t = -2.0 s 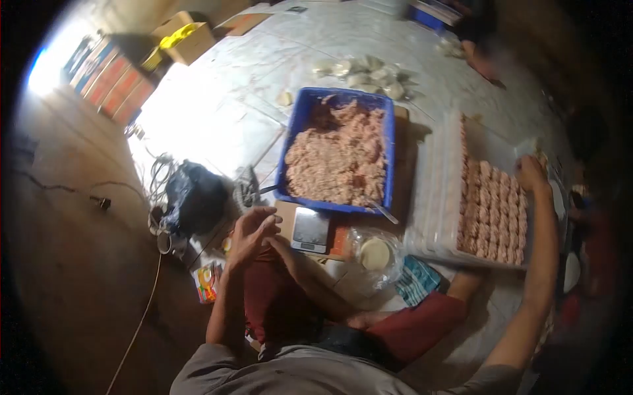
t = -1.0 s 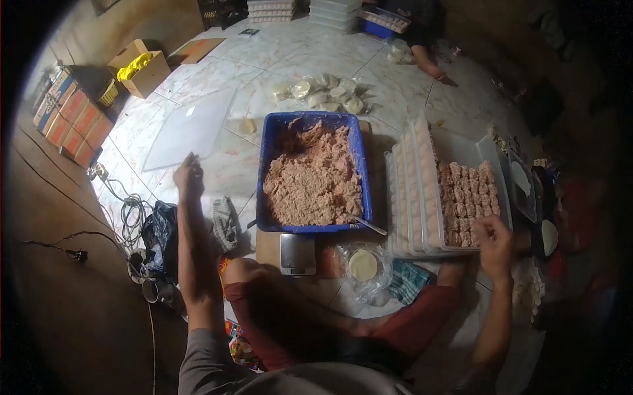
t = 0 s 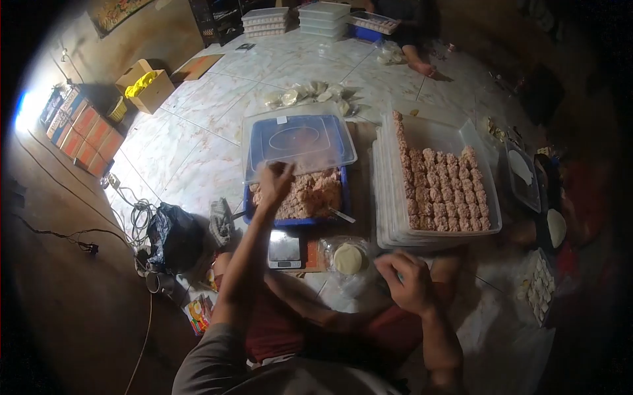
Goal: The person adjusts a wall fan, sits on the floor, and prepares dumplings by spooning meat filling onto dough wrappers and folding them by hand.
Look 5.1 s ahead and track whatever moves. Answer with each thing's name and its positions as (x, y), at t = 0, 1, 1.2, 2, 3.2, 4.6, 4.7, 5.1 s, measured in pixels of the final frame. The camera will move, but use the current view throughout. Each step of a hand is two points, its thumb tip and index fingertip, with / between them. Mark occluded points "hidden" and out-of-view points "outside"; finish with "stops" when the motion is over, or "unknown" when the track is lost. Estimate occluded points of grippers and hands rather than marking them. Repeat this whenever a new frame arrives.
metal fork: (340, 214) hidden hidden (336, 208) (322, 185) (307, 234) (298, 244) (299, 258)
dumpling wrapper with meat filling: hidden hidden hidden (335, 256) (291, 252) (284, 230) (283, 236) (286, 245)
left hand: (293, 161)/(289, 168) (235, 191)/(235, 191) (324, 265)/(325, 256) (332, 260)/(335, 258) (280, 238)/(295, 237) (243, 216)/(285, 204) (241, 221)/(283, 207) (247, 234)/(283, 224)
right hand: (383, 265)/(383, 261) (332, 186)/(334, 183) (321, 202)/(319, 202) (348, 213)/(349, 214) (329, 197)/(331, 200) (320, 244)/(314, 234) (322, 250)/(315, 240) (324, 273)/(314, 261)

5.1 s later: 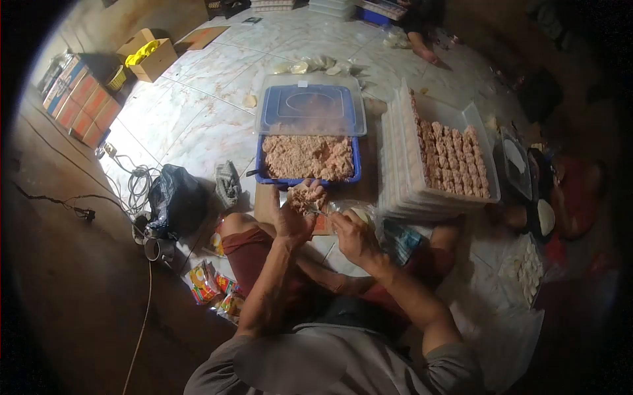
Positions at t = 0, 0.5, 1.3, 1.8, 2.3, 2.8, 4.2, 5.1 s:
metal fork: (320, 210) (315, 220) (333, 155) (326, 164) (325, 211) (337, 198) (347, 223) (357, 223)
dumpling wrapper with meat filling: (306, 199) (298, 212) (289, 219) (294, 205) (306, 215) (327, 227) (307, 206) (312, 209)
left hand: (267, 187)/(303, 178) (269, 200)/(296, 192) (271, 204)/(293, 204) (263, 193)/(292, 189) (275, 195)/(311, 201) (324, 212)/(335, 206) (331, 219)/(320, 203) (339, 217)/(324, 197)
right hand: (345, 226)/(336, 213) (344, 228)/(338, 223) (351, 158)/(347, 156) (331, 172)/(327, 170) (349, 217)/(341, 213) (348, 221)/(341, 217) (355, 252)/(346, 246) (363, 245)/(356, 240)

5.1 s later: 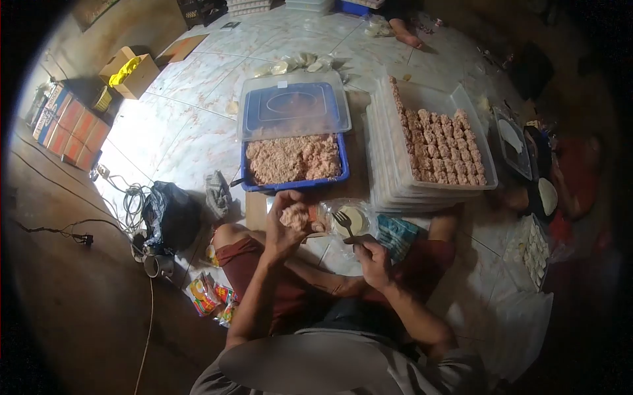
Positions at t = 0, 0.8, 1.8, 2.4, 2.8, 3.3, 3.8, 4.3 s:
metal fork: (345, 224) (344, 221) (335, 174) (302, 208) (313, 214) (313, 212) hidden hidden
dumpling wrapper with meat filling: (295, 216) (320, 215) (292, 222) (288, 209) (293, 207) (302, 208) (286, 207) (384, 130)
left hand: (323, 222)/(306, 202) (338, 222)/(328, 213) (311, 226)/(300, 221) (300, 212)/(292, 205) (309, 214)/(298, 205) (311, 210)/(302, 203) (306, 216)/(294, 205) (345, 153)/(341, 121)
right hand: (354, 246)/(346, 242) (365, 237)/(359, 228) (357, 185)/(355, 181) (322, 205)/(322, 203) (335, 218)/(335, 215) (337, 216)/(338, 214) (325, 174)/(326, 173) (377, 133)/(378, 118)

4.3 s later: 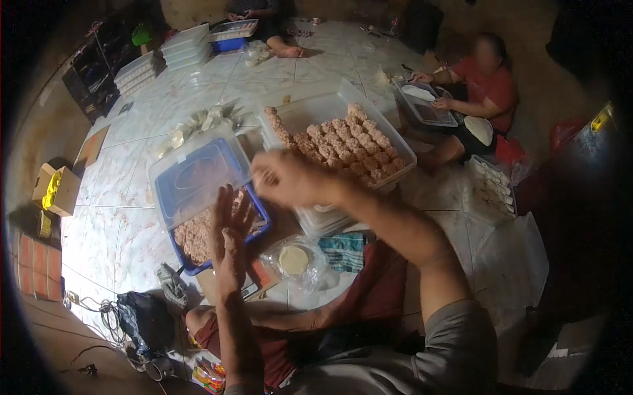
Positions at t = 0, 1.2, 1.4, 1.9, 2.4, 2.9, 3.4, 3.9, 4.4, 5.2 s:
metal fork: hidden (254, 225) (254, 225) (241, 220) (228, 215) (231, 218) (246, 237) (274, 259) (264, 288) hidden
dumpling wrapper with meat filling: (267, 178) (346, 104) stops
dumpling wrapper with meat filling: hidden hidden hidden hidden hidden (269, 266) (242, 255) (277, 283) (252, 280) (240, 286)
left hand: (228, 232)/(222, 193) (292, 274)/(288, 261) (292, 276)/(291, 263) (287, 270)/(288, 263) (291, 264)/(286, 261) (273, 265)/(269, 265) (225, 255)/(233, 251) (261, 278)/(275, 268) (213, 284)/(244, 257) (210, 287)/(230, 271)
right hand: (260, 186)/(256, 169) (314, 93)/(322, 93) (252, 208)/(248, 207) (238, 218)/(241, 219) (232, 216)/(231, 218) (240, 214)/(243, 211) (257, 234)/(255, 230) (289, 263)/(286, 258) (287, 287)/(277, 283) (275, 268)/(271, 267)

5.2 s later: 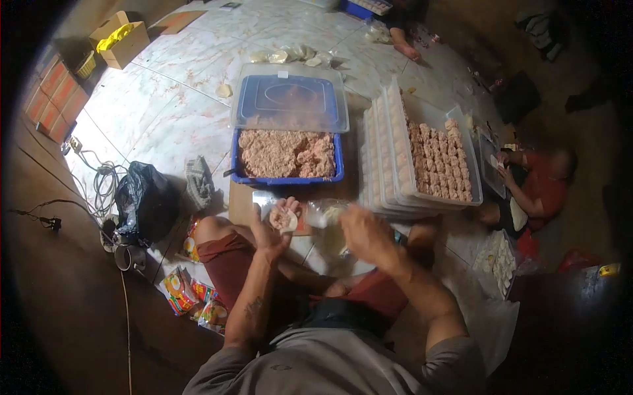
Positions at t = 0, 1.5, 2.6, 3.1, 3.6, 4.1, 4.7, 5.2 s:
metal fork: hidden (332, 224) (331, 234) (335, 233) (343, 220) (341, 225) (331, 218) (322, 212)
dumpling wrapper with meat filling: (286, 218) (313, 222) (309, 209) (312, 211) (300, 215) (317, 217) (277, 231) (295, 204)
left hand: (254, 203)/(286, 200) (282, 200)/(317, 204) (329, 219)/(319, 208) (344, 221)/(326, 206) (330, 219)/(315, 204) (327, 225)/(319, 207) (302, 244)/(291, 233) (309, 211)/(301, 205)
right hand: (348, 219)/(342, 216) (355, 231)/(355, 233) (339, 244)/(331, 238) (344, 243)/(338, 236) (350, 245)/(342, 237) (366, 235)/(359, 226) (349, 172)/(349, 170) (351, 214)/(349, 212)

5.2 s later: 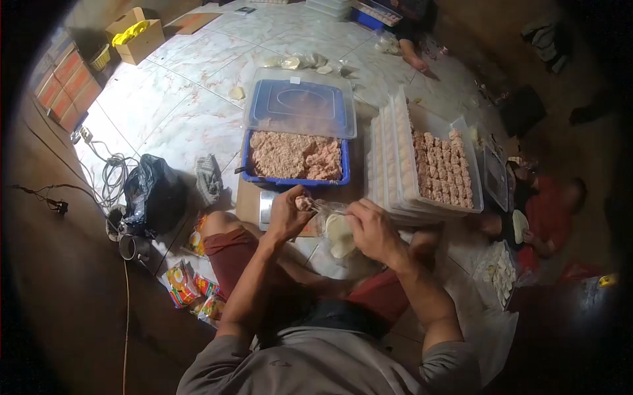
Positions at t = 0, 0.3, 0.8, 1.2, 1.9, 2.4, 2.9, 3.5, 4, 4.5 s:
metal fork: (328, 210) (343, 210) (344, 215) (347, 215) hidden hidden (354, 178) (354, 178) (354, 178) hidden
dumpling wrapper with meat filling: (303, 203) (315, 202) (319, 205) (314, 211) (307, 211) (412, 154) (458, 115) (452, 134) (453, 123) (453, 123)
left hand: (315, 210)/(308, 204) (330, 216)/(319, 202) (332, 215)/(323, 199) (339, 216)/(326, 205) (327, 222)/(316, 208) (377, 157)/(375, 143) (316, 222)/(320, 222) (315, 219)/(318, 222) (313, 219)/(313, 218) (332, 240)/(337, 227)
right hand: (356, 212)/(354, 211) (363, 220)/(362, 218) (368, 220)/(368, 219) (370, 223)/(367, 222) (340, 171)/(339, 172) (408, 153)/(406, 139) (455, 118)/(457, 113) (451, 125)/(450, 123) (460, 102)/(460, 98) (333, 171)/(331, 171)

